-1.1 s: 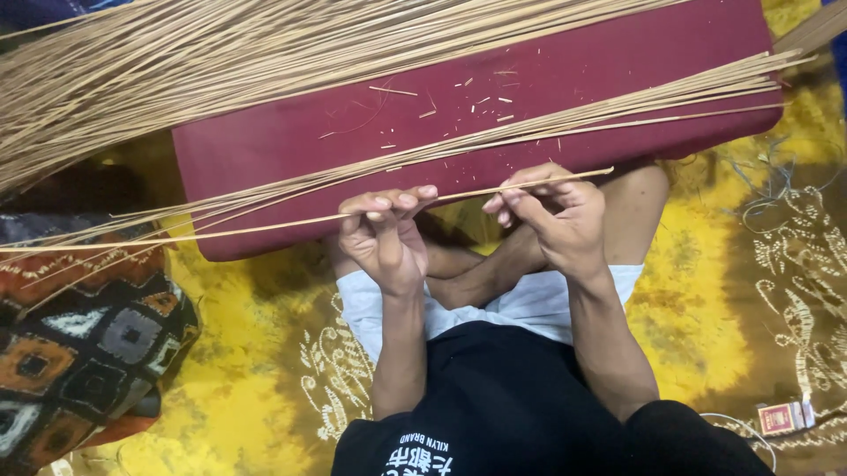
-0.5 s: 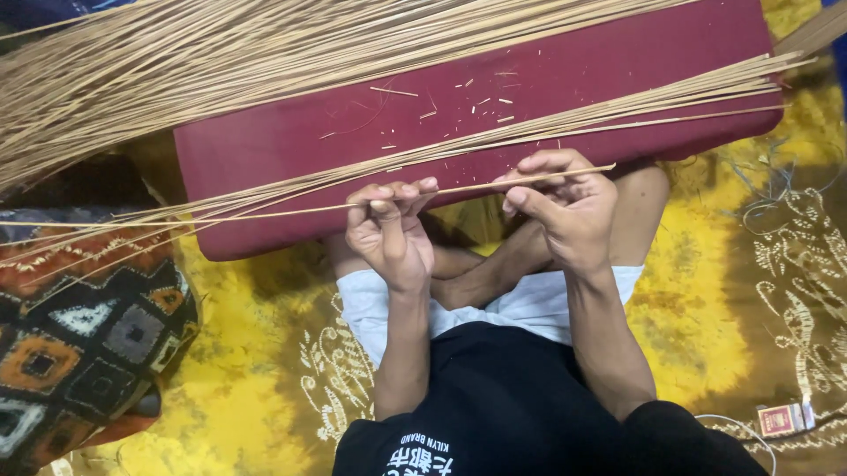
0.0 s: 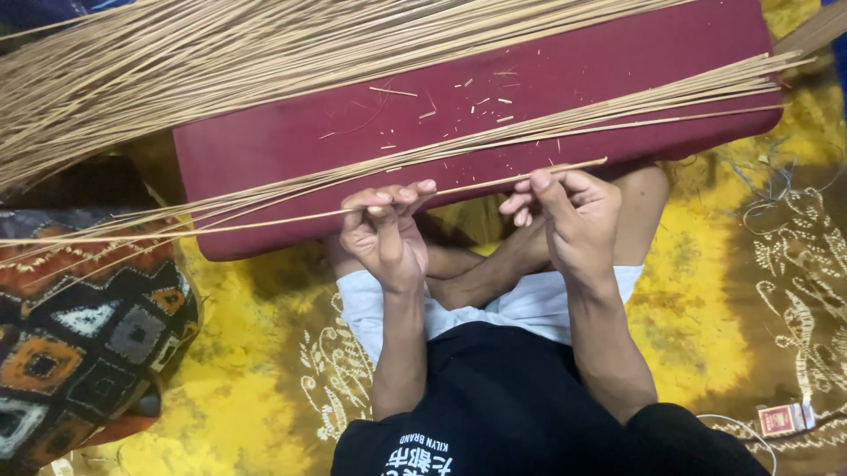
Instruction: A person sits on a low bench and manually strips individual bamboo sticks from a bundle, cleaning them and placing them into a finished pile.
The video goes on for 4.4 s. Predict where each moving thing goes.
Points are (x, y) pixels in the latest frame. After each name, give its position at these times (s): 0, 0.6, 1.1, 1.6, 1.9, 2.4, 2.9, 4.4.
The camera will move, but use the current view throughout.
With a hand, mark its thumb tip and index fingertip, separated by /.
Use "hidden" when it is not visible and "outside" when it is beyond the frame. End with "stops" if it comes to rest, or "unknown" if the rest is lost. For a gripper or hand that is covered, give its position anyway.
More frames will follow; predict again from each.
long thin bamboo stick: (303, 219) (297, 219) (289, 219) (274, 220) (264, 209) (264, 201) (265, 196) (281, 222)
left hand: (372, 206)/(386, 203) (376, 204)/(390, 200) (367, 204)/(379, 201) (347, 200)/(359, 195) (351, 191)/(355, 186) (348, 188)/(358, 178) (343, 185)/(356, 176) (361, 202)/(374, 199)
right hand: (539, 170)/(522, 182) (532, 177)/(527, 185) (549, 177)/(549, 190) (633, 93)/(628, 108) (557, 91)/(587, 5) (552, 164)/(535, 161) (585, 167)/(551, 163) (588, 143)/(574, 153)

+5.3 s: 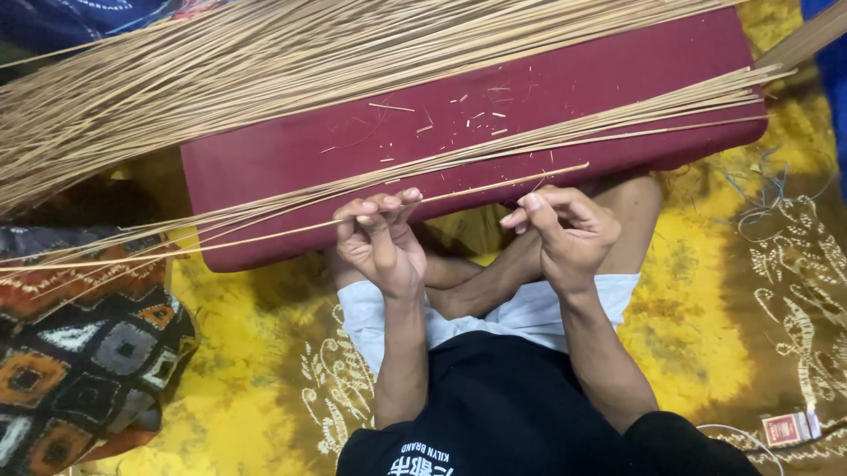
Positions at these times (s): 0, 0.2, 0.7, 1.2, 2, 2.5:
long thin bamboo stick: (288, 233) (286, 230) (290, 219) (287, 218) (353, 166) (412, 121)
left hand: (362, 214)/(373, 211) (358, 213)/(371, 207) (365, 205)/(378, 199) (368, 203)/(384, 196) (424, 183)/(420, 174) (318, 83)/(311, 73)
right hand: (525, 191)/(522, 201) (513, 204)/(509, 218) (469, 270)/(484, 281) (504, 238)/(509, 242) (582, 137)/(558, 140) (649, 112)/(622, 121)

